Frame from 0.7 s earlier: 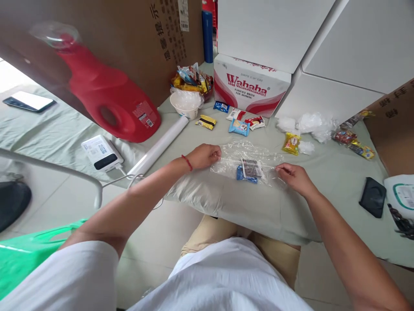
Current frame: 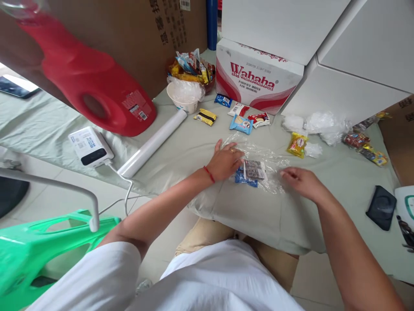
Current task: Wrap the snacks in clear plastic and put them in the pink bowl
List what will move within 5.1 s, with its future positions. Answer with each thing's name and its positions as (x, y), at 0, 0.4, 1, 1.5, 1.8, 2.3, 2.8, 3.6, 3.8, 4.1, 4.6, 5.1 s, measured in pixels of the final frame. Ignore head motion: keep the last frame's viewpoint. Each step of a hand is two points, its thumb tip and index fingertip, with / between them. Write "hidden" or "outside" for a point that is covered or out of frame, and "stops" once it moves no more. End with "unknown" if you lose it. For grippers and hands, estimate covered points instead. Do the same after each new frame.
brown and white snack packet: (254, 170) (252, 172) (247, 178) (250, 178) (251, 178) (240, 178) (238, 178) (243, 182) (244, 182) (246, 184) (254, 183) (254, 187)
clear plastic wrap sheet: (259, 168) (260, 172) (254, 177) (257, 177) (257, 175) (250, 178) (248, 178) (257, 175) (256, 179) (251, 179) (257, 184) (255, 185)
left hand: (243, 161)/(246, 160) (238, 162)/(239, 165) (229, 173)/(236, 167) (241, 182)/(251, 177) (242, 181)/(251, 178) (220, 158)/(226, 157) (229, 170)/(221, 166) (245, 172)/(250, 180) (250, 172)/(254, 173) (246, 170)/(250, 171) (246, 174)/(247, 168) (249, 179)/(245, 172)
right hand: (279, 172)/(279, 176) (253, 166)/(251, 164) (251, 166)/(251, 172) (259, 156)/(263, 156) (263, 151)/(267, 154) (241, 190)/(237, 192) (238, 196)/(233, 188) (245, 191)/(236, 192) (252, 188)/(241, 188) (252, 186)/(246, 182) (271, 184)/(265, 181) (267, 187)/(268, 183)

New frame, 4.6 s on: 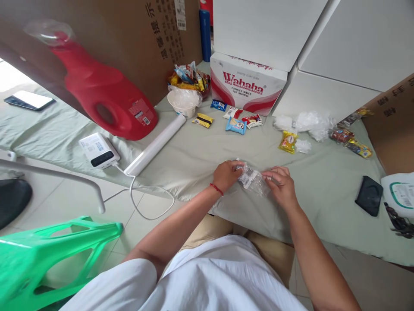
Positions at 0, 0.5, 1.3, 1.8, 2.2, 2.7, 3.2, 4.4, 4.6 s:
blue snack packet: hidden (238, 169) (274, 182) (273, 185) (271, 186) (271, 181) (270, 181) (278, 184) (284, 184)
brown and white snack packet: (249, 178) (249, 181) (266, 177) (264, 177) (262, 179) (263, 177) (263, 176) hidden hidden
clear plastic wrap sheet: (252, 180) (250, 181) (271, 180) (271, 183) (268, 184) (268, 180) (267, 180) (278, 184) (284, 184)
pink bowl: (193, 84) (193, 84) (193, 84) (190, 81) (194, 87) (249, 108) (270, 72) (283, 189) (283, 189)
pile of assorted snack packets: (188, 78) (188, 78) (188, 78) (185, 75) (190, 81) (245, 100) (261, 131) stops
left hand: (242, 170)/(242, 165) (244, 175)/(240, 168) (216, 143)/(220, 143) (205, 88)/(206, 89) (203, 96)/(203, 102) (232, 119)/(232, 117) (239, 88)/(248, 85) (280, 195)/(284, 194) (282, 188)/(288, 189)
right hand: (264, 177)/(259, 175) (261, 181)/(262, 178) (280, 183)/(280, 176) (279, 182)/(281, 179) (278, 183)/(279, 180) (280, 182)/(279, 176) (280, 182)/(278, 176) (287, 182)/(282, 181) (358, 166)/(352, 160)

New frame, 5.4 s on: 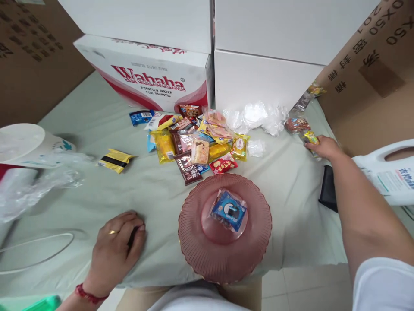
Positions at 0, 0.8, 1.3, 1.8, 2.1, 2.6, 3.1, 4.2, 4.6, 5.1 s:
wrapped yellow snack bundle: (311, 140) (210, 231) (224, 240) stops
wrapped reddish-brown snack bundle: (297, 125) (297, 125) (300, 130) (298, 153) (228, 206) (214, 213) stops
wrapped golden snack bundle: (302, 103) (302, 103) (302, 103) (302, 103) (302, 103) (302, 103) (300, 105) (286, 154) (282, 157) (279, 155)
right hand: (308, 137)/(316, 144) (204, 247)/(217, 229) (305, 121)/(304, 123) (291, 152)/(297, 152) (220, 219)/(221, 194) (296, 140)/(292, 134) (293, 117)/(289, 116) (286, 146)/(291, 140) (290, 152)/(286, 150) (275, 162)/(286, 150)

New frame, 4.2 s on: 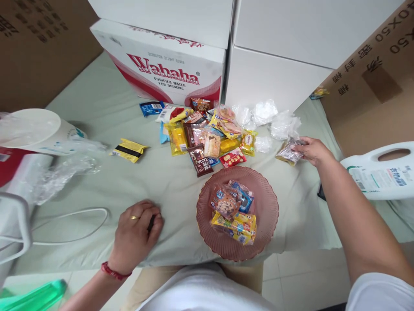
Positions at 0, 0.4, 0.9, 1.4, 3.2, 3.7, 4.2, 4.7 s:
pink bowl: (237, 213) (237, 213) (237, 213) (237, 213) (320, 136) (316, 135) stops
wrapped yellow snack bundle: (235, 225) (235, 225) (235, 225) (235, 225) (328, 146) (322, 147) stops
wrapped reddish-brown snack bundle: (226, 201) (226, 201) (226, 201) (226, 201) (316, 135) (312, 133) stops
wrapped golden snack bundle: (290, 151) (286, 153) (284, 151) (286, 183) (330, 125) (322, 125) stops
crumpled clear plastic wrap sheet: hidden hidden hidden hidden (367, 273) (239, 198) (218, 208) (208, 210)
left hand: (157, 215)/(159, 215) (158, 214)/(160, 214) (159, 215)/(161, 214) (159, 216)/(162, 214) (328, 144)/(320, 142) (231, 212)/(226, 209) (207, 201)/(206, 201) (205, 197)/(201, 203)
right hand: (290, 143)/(294, 138) (293, 149)/(290, 148) (279, 158)/(290, 147) (301, 184)/(294, 172) (366, 283)/(369, 272) (241, 207)/(244, 205) (236, 204)/(242, 204) (211, 216)/(215, 206)

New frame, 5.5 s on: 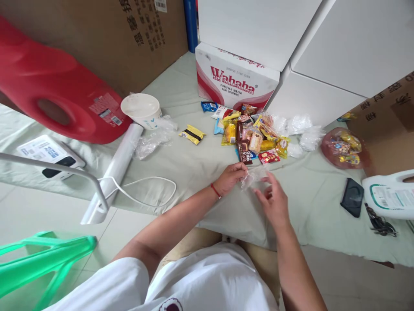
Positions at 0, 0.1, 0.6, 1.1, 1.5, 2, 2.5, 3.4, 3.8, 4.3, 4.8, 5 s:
crumpled clear plastic wrap sheet: (254, 177) (252, 177) (256, 180) (255, 180) (272, 191) (270, 187) (267, 183) (263, 182) (255, 198) (255, 195) (263, 206) (263, 200)
left hand: (250, 174)/(246, 175) (248, 172)/(245, 173) (246, 168)/(241, 167) (256, 181)/(250, 170) (254, 172)/(245, 175) (252, 167)/(248, 178) (252, 176)/(252, 175) (234, 167)/(235, 173) (224, 192)/(223, 191) (246, 194)/(243, 194) (229, 180)/(226, 189) (231, 181)/(227, 190)
right hand: (261, 189)/(265, 178) (258, 186)/(254, 182) (288, 211)/(282, 209) (264, 177)/(264, 178) (304, 195)/(305, 197) (254, 179)/(252, 173) (258, 174)/(256, 173) (273, 197)/(266, 196) (285, 231)/(282, 218) (261, 194)/(255, 191) (294, 202)/(293, 200) (283, 208)/(289, 191)

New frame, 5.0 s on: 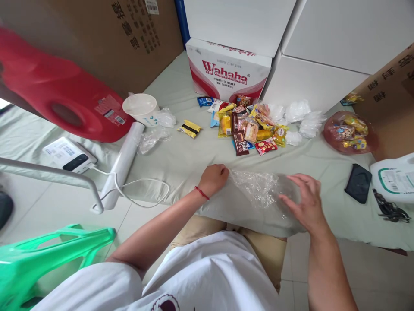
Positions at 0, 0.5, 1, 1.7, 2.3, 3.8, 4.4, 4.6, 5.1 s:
crumpled clear plastic wrap sheet: (259, 187) (259, 181) (262, 178) (255, 172) (262, 185) (255, 187) (254, 184) (255, 189) (252, 198)
left hand: (227, 171)/(223, 178) (236, 190)/(253, 189) (253, 174)/(251, 167) (224, 160)/(224, 156) (261, 167)/(261, 167) (248, 169)/(253, 163) (241, 168)/(244, 161) (242, 168)/(244, 162) (243, 170)/(246, 163)
right hand: (278, 194)/(284, 177) (264, 167)/(261, 169) (269, 162)/(268, 166) (265, 178)/(269, 158) (260, 204)/(250, 197) (246, 227)/(237, 224) (245, 222)/(237, 206) (258, 244)/(251, 235) (234, 145)/(226, 139)

